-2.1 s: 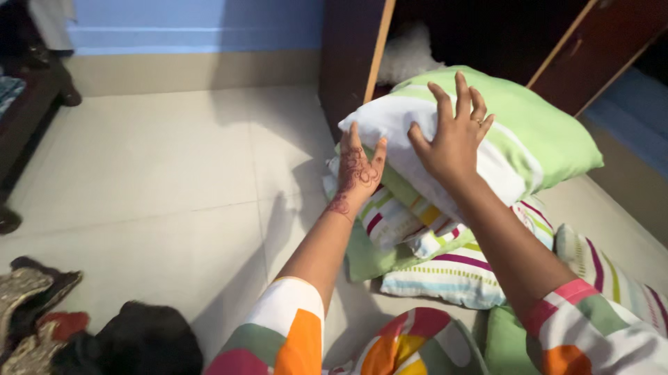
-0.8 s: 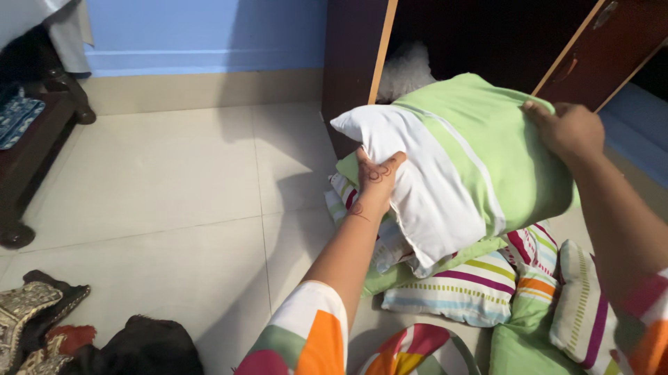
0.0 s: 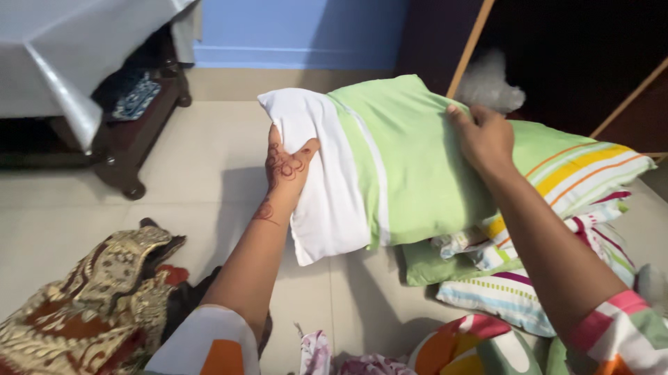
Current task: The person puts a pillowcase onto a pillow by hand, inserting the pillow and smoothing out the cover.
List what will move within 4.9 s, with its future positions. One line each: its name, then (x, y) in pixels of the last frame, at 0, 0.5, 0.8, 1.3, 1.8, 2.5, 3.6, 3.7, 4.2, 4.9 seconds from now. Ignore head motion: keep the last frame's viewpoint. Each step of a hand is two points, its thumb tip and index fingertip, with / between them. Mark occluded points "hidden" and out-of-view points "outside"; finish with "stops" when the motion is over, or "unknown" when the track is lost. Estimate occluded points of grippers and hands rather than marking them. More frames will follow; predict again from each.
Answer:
green and white pillow: (381, 167) (334, 212) (326, 230) (311, 270) (308, 297) stops
brown and gold patterned pillowcase: (198, 307) (198, 307) (198, 307) (198, 307) (198, 307) (200, 306) (149, 267) (134, 259) (75, 223) (245, 254)
heap of red and gold patterned covers: (89, 312) (89, 312) (89, 312) (89, 312) (89, 312) (66, 284) (63, 292) stops
left hand: (318, 141)/(286, 118) (284, 193)/(257, 172) (281, 213)/(250, 198) (259, 253)/(245, 238) (309, 263)/(301, 235) (185, 260)/(155, 241) (74, 217)/(65, 217) (44, 201)/(45, 204) (10, 86)/(14, 72) (276, 274)/(290, 236)
right hand: (451, 108)/(463, 122) (394, 169)/(406, 180) (384, 193)/(396, 205) (361, 246)/(371, 254) (309, 264)/(309, 237) (307, 279)/(311, 253) (308, 279)/(311, 254) (308, 281)/(311, 254) (310, 285)/(313, 258) (286, 284)/(279, 278)

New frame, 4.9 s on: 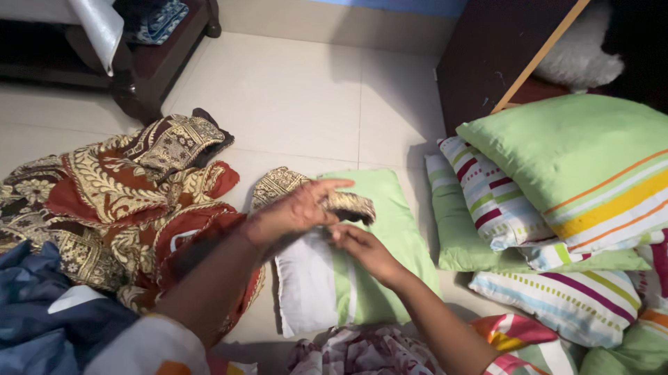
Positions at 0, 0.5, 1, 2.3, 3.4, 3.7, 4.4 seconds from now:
brown and gold patterned pillowcase: (297, 203) (308, 187) (314, 172) (318, 176) (311, 163) (311, 161) (308, 158)
left hand: (336, 225)/(352, 189) (289, 196)/(283, 182) (274, 188)/(274, 165) (284, 187)/(291, 186) (269, 218)/(268, 195) (278, 219)/(274, 201) (269, 200)/(274, 206)
right hand: (340, 238)/(332, 231) (371, 165)/(373, 156) (402, 142)/(395, 141) (353, 204)/(377, 180) (337, 216)/(347, 191) (336, 217)/(349, 191) (283, 248)/(300, 206)

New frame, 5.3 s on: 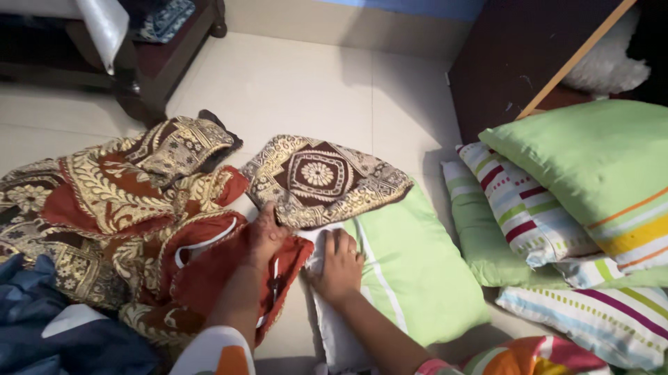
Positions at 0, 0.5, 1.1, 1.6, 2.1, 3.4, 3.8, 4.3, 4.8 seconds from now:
green and white pillow: (391, 273) (405, 267) (405, 282) (397, 277) (388, 276) (388, 276) (388, 276) (383, 263) (391, 265)
brown and gold patterned pillowcase: (322, 179) (320, 172) (330, 185) (311, 209) (315, 196) (304, 195) (268, 182) (224, 177) (224, 195)
left hand: (291, 223)/(278, 205) (271, 206)/(266, 199) (343, 232)/(348, 218) (301, 289)/(303, 286) (339, 225)/(335, 219) (290, 206)/(273, 176) (213, 158)/(198, 143) (274, 175)/(259, 141) (285, 196)/(274, 177)
right hand: (308, 270)/(332, 231) (355, 244)/(352, 228) (346, 238)/(346, 224) (325, 278)/(324, 259) (372, 223)/(376, 198) (329, 196)/(321, 194) (313, 236)/(318, 224) (291, 234)/(287, 200) (314, 226)/(313, 199)

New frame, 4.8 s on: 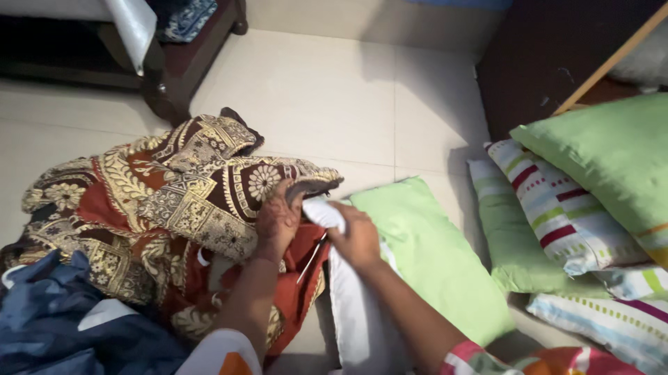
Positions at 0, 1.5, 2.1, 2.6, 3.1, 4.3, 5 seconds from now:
green and white pillow: (411, 273) (399, 285) (406, 279) (403, 284) (397, 290) (400, 271) (393, 270)
brown and gold patterned pillowcase: (240, 198) (336, 197) (285, 193) (329, 215) (338, 206) (320, 216) (302, 202)
left hand: (301, 198)/(290, 180) (285, 196)/(310, 200) (257, 195)/(258, 192) (365, 241)/(377, 235) (279, 230)/(270, 211) (326, 293)/(311, 272) (285, 192)/(291, 197)
right hand: (331, 230)/(330, 203) (316, 239)/(321, 226) (360, 221)/(348, 194) (376, 253)/(367, 234) (323, 223)/(318, 212) (319, 249)/(315, 228) (431, 202)/(445, 193)

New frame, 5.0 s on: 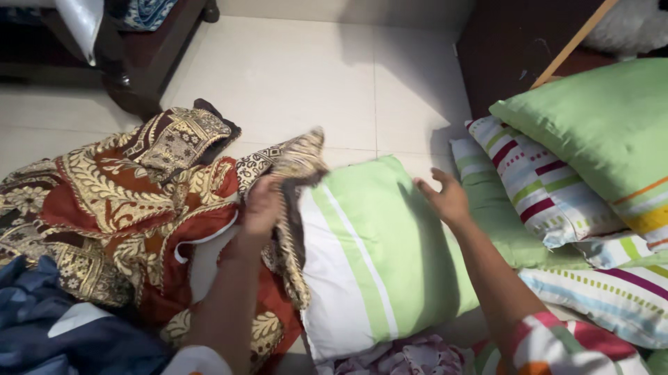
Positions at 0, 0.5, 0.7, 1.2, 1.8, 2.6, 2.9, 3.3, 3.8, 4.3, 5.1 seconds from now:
green and white pillow: (381, 255) (377, 255) (384, 256) (384, 256) (386, 240) (383, 249) (377, 242) (372, 241) (375, 237) (371, 236) (364, 235)
brown and gold patterned pillowcase: (287, 193) (280, 189) (282, 190) (267, 201) (288, 186) (317, 192) (304, 184) (280, 179) (276, 173) (283, 166) (281, 196)
left hand: (268, 184)/(276, 189) (275, 208)/(271, 212) (276, 230)/(260, 229) (219, 217)/(241, 202) (286, 220)/(294, 213) (336, 228)/(333, 207) (315, 224)/(303, 199) (253, 218)/(237, 207) (293, 226)/(270, 209) (281, 201)/(278, 199) (307, 253)/(322, 258)
right hand: (416, 185)/(430, 175) (422, 209)/(439, 209) (412, 208)/(433, 187) (333, 349)/(301, 290) (348, 244)/(334, 225) (368, 242)/(358, 239) (314, 243)/(311, 234) (331, 217)/(325, 204) (334, 213)/(329, 202) (325, 207)/(322, 194) (284, 242)/(281, 237)

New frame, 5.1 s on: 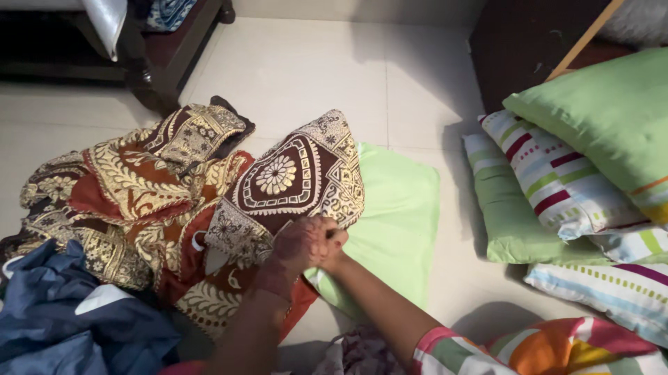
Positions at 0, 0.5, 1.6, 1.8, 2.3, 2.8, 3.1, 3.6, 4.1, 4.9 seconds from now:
green and white pillow: (371, 229) (362, 227) (366, 237) (368, 238) (373, 249) (386, 249) (494, 189) (401, 238) (397, 240) (395, 236)
brown and gold patterned pillowcase: (287, 187) (277, 193) (275, 200) (278, 195) (295, 188) (312, 182) (367, 109) (301, 200) (303, 205) (269, 179)
left hand: (312, 244)/(327, 249) (299, 275)/(294, 269) (304, 255)/(298, 256) (307, 248)/(301, 251) (308, 241)/(304, 245) (324, 239)/(310, 241) (357, 194)/(342, 188) (313, 218)/(273, 199) (321, 234)/(311, 218) (283, 212)/(271, 204)
right hand: (291, 235)/(288, 230) (321, 200)/(313, 201) (332, 159)/(338, 146) (345, 153)/(354, 151) (376, 168)/(380, 161) (394, 158)/(406, 147) (445, 133)/(473, 98) (311, 286)/(323, 266) (335, 268)/(324, 254) (304, 278)/(306, 233)

